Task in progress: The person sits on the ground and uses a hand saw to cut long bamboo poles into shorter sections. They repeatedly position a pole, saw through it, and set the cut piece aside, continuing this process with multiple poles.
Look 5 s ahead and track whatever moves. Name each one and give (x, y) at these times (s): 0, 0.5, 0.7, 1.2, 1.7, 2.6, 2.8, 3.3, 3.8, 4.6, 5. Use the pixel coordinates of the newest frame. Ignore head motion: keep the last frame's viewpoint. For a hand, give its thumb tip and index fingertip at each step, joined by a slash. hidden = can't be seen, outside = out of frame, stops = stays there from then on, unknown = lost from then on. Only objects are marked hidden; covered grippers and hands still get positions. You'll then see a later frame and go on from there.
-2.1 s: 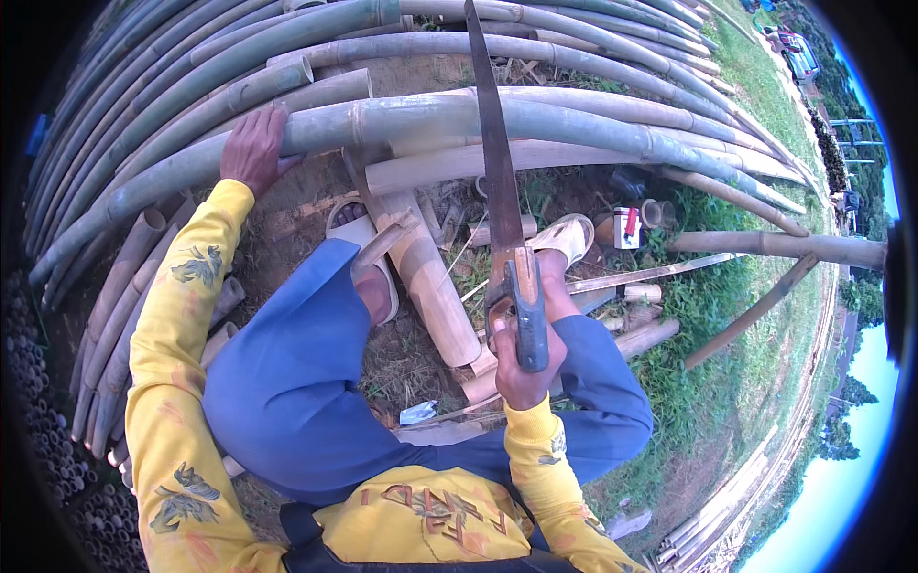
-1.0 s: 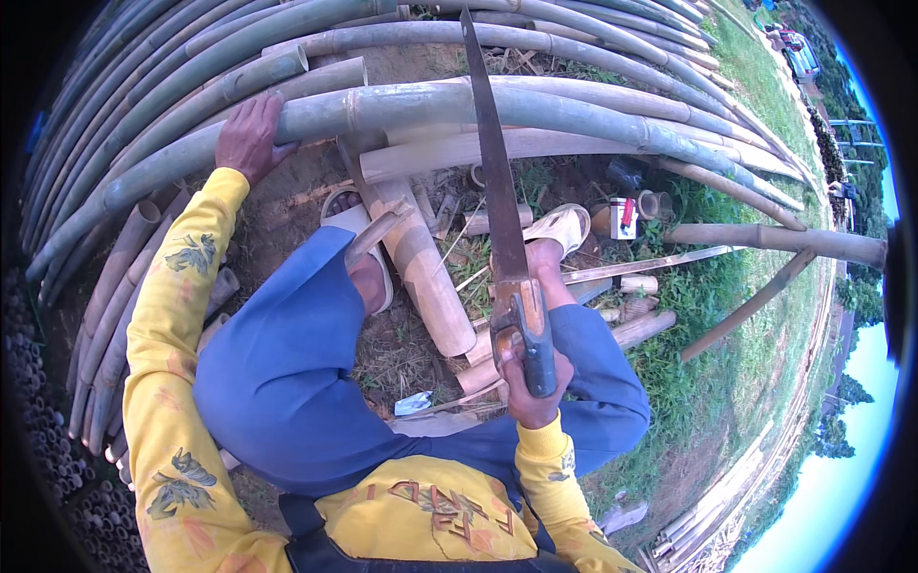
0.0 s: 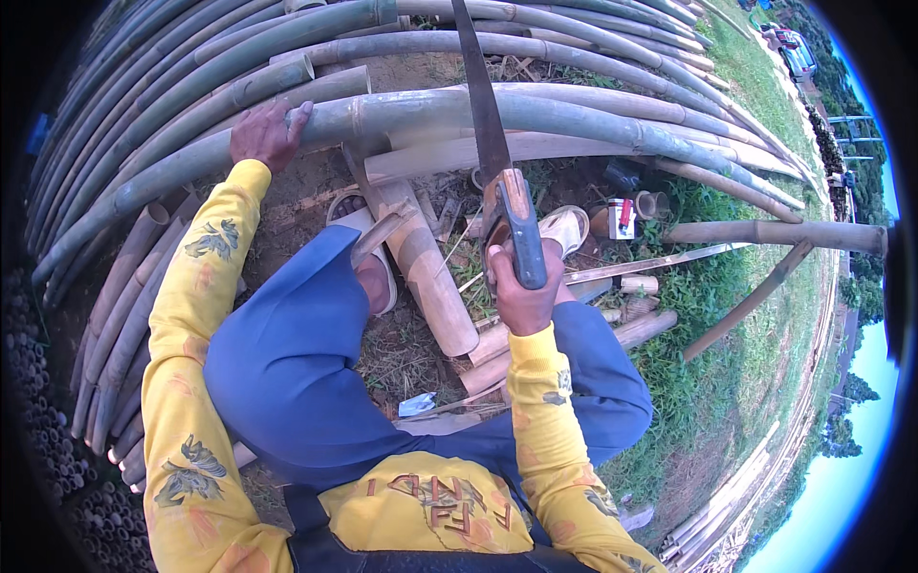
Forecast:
hand saw: (492, 143) (489, 153) (493, 231) (491, 235) (533, 194) (706, 282) (709, 362) (631, 462) (639, 432) (635, 423) (641, 420)
green bamboo pole section: (261, 138) (261, 131) (258, 134) (256, 139) (228, 144) (224, 130) stops
long grey-green bamboo pole: (643, 136) (645, 136) (640, 130) (636, 131) (647, 136) (647, 136) (649, 137) (659, 145) (599, 92) (467, 124) (527, 139)
left hand: (308, 106)/(285, 110) (308, 101)/(286, 102) (301, 104)/(280, 105) (300, 109)/(279, 109) (310, 130)/(291, 104) (377, 47)/(379, 36) (529, 98)/(524, 62) (547, 131)/(552, 99) (261, 102)/(275, 47) (131, 180)/(141, 146) (413, 148)/(409, 97)
right hand: (491, 274)/(497, 273) (490, 261)/(496, 266) (493, 355)/(500, 346) (493, 355)/(497, 345) (531, 328)/(538, 332) (650, 417)/(657, 408) (630, 472)/(639, 471) (573, 510)/(578, 511) (578, 482)/(587, 480) (581, 461)/(586, 460) (581, 461)/(585, 462)

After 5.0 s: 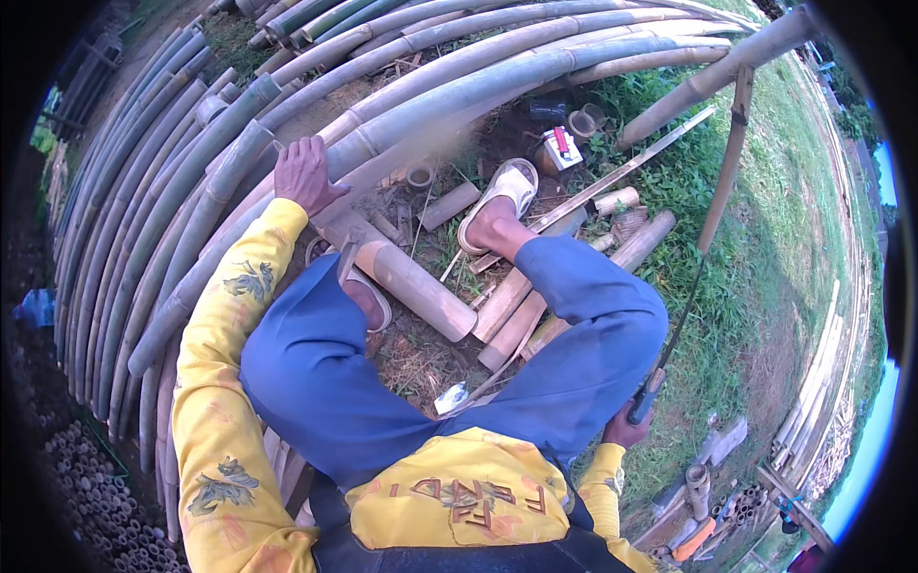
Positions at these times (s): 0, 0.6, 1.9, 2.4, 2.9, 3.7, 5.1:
green bamboo pole section: (191, 244) (191, 244) (182, 262) (167, 288) (123, 293) (136, 240) hidden
long grey-green bamboo pole: (387, 132) (464, 81) (185, 297) (185, 297) (185, 297) (185, 297) (290, 206)
left hand: (339, 184)/(314, 148) (245, 261)/(235, 231) (151, 285)/(166, 285) (154, 295)/(167, 298) (134, 269)/(149, 269) (156, 252)/(155, 257) (280, 305)/(260, 290)
right hand: (632, 398)/(637, 397) (621, 394)/(626, 397) (293, 110)/(303, 99) (253, 116)/(260, 121) (293, 41)/(291, 47) (270, 74)/(275, 74) (397, 171)/(364, 129)

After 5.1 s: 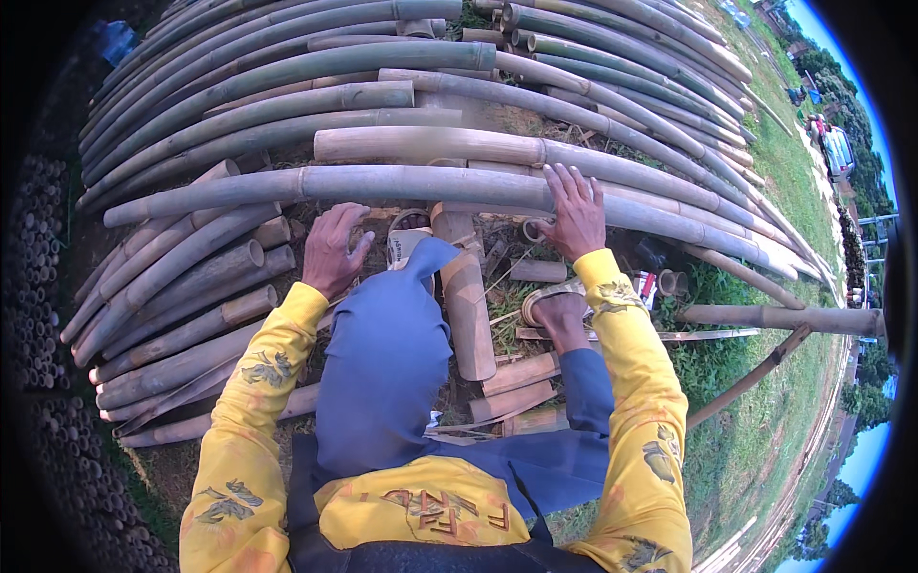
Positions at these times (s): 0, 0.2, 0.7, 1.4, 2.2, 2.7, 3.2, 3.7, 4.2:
long grey-green bamboo pole: (488, 188) (426, 184) (341, 182) (592, 218) stops
thin split bamboo measuring stick: (318, 324) (318, 324) (281, 353) (280, 337) (231, 223) (239, 187) (273, 169) (337, 168) (365, 161)
left hand: (365, 238)/(362, 212) (337, 272)/(326, 246) (281, 347)/(276, 362) (264, 327)/(267, 329) (227, 203)/(225, 208) (242, 169)/(242, 173) (276, 160)/(275, 170) (472, 218)/(481, 166) (477, 203)/(490, 164)
right hand: (541, 222)/(551, 172) (531, 218)/(528, 170) (433, 199)/(424, 162) (427, 276)/(419, 267) (502, 251)/(489, 212) (497, 225)/(477, 189) (541, 199)/(532, 165) (515, 198)/(512, 172) (680, 351)/(701, 328)

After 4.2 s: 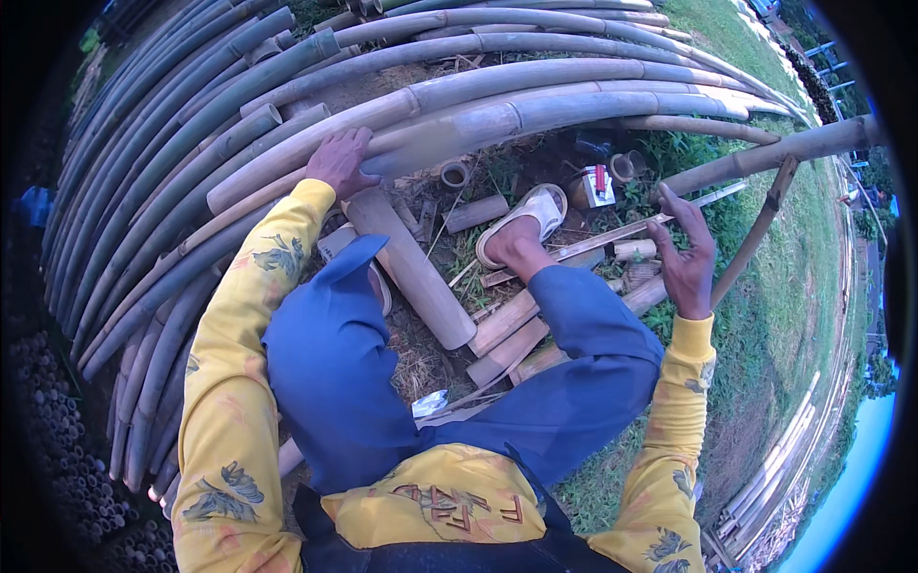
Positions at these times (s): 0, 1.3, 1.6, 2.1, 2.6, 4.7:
hand saw: hidden hidden hidden (709, 309) (472, 165) (492, 238)
thin split bamboo measuring stick: (258, 201) (329, 156) (269, 198) (247, 207) (251, 205) (256, 209)
left hand: (372, 180)/(366, 138) (352, 182)/(340, 133) (362, 180)/(353, 137) (374, 177)/(368, 137) (367, 185)/(358, 146) (369, 189)/(359, 148)
right hand: (648, 228)/(659, 191) (546, 402)/(557, 401) (581, 435)/(592, 434) (639, 433)/(647, 429) (492, 254)/(501, 252) (512, 337)/(516, 309)

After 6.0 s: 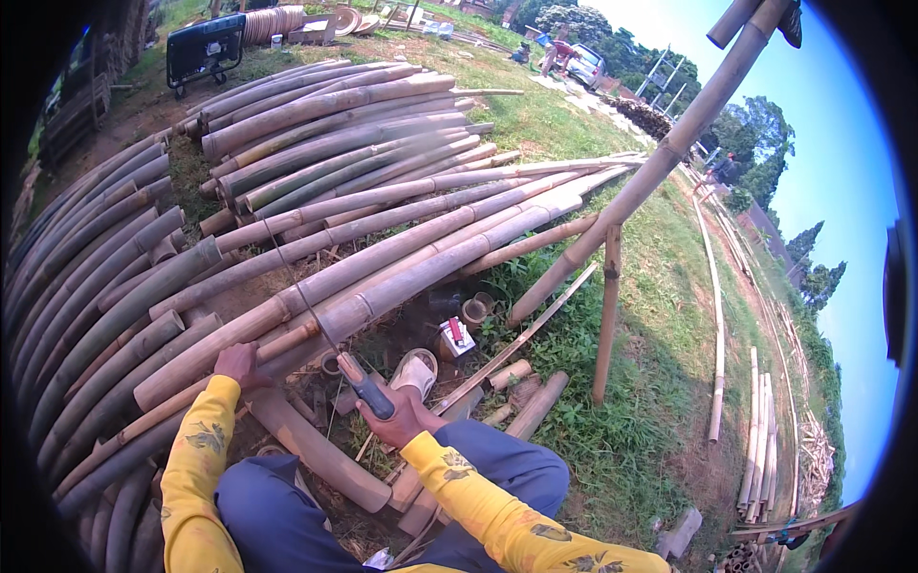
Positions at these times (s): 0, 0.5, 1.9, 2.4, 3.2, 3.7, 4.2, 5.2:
hand saw: (323, 329) (320, 329) (317, 329) (314, 326) (328, 332) (326, 335) (330, 338) (265, 319)
long grey-green bamboo pole: (359, 307) (357, 306) (352, 307) (349, 317) (349, 317) (349, 317) (279, 353) (237, 320)
thin split bamboo measuring stick: (194, 393) (186, 397) (165, 403) (146, 422) (136, 405) (186, 516) (166, 498) (166, 498)
left hand: (270, 383)/(252, 354) (271, 384)/(252, 358) (254, 350)/(238, 338) (242, 345)/(218, 349) (215, 371)/(200, 361) (289, 487)/(279, 479) (266, 384)/(249, 355) (223, 355)/(199, 328)
right hand: (359, 405)/(366, 402) (369, 409)/(374, 405) (357, 398)/(362, 395) (355, 398)/(359, 389) (363, 403)/(367, 398) (364, 402)/(363, 393) (368, 403)/(372, 400) (292, 386)/(298, 384)

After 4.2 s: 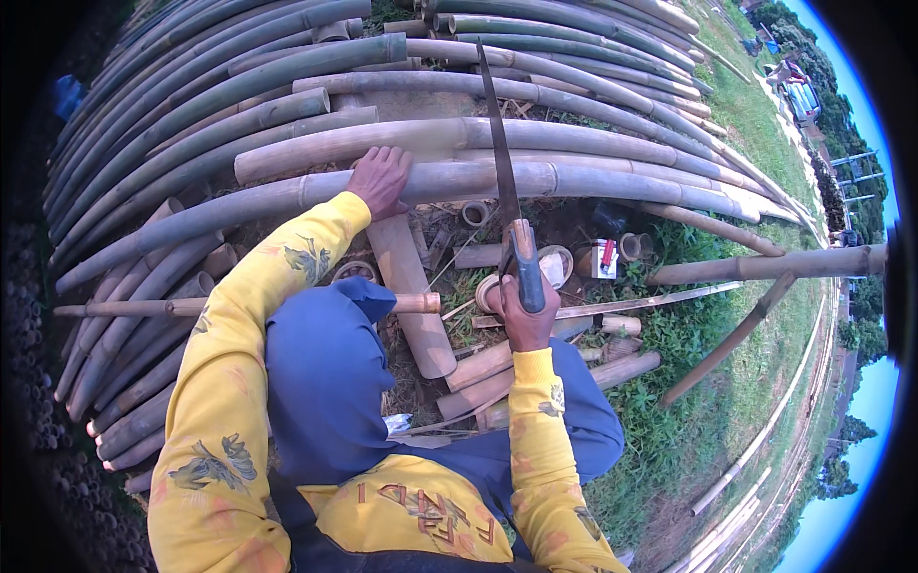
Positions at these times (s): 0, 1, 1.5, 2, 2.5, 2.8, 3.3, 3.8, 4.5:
hand saw: (508, 193) (451, 136) (453, 172) (456, 154) (460, 146) (446, 261) (449, 253) (461, 262) (468, 230)
long grey-green bamboo pole: (459, 179) (428, 121) (435, 118) (491, 118) (501, 122) (490, 114) (488, 113) (489, 110) (437, 140)
left hand: (402, 202)/(402, 165) (370, 152)/(355, 116) (371, 150)/(355, 117) (369, 151)/(354, 119) (367, 152)/(353, 121) (360, 153)/(345, 123) (360, 153)/(343, 123) (360, 146)/(345, 118) (361, 182)/(352, 149)
right hand: (507, 278)/(512, 277) (443, 220)/(451, 220) (448, 262)/(451, 260) (449, 239)/(456, 237) (451, 229)/(458, 225) (445, 358)/(452, 341) (443, 339)/(450, 331) (456, 361)/(463, 354) (469, 334)/(479, 325)

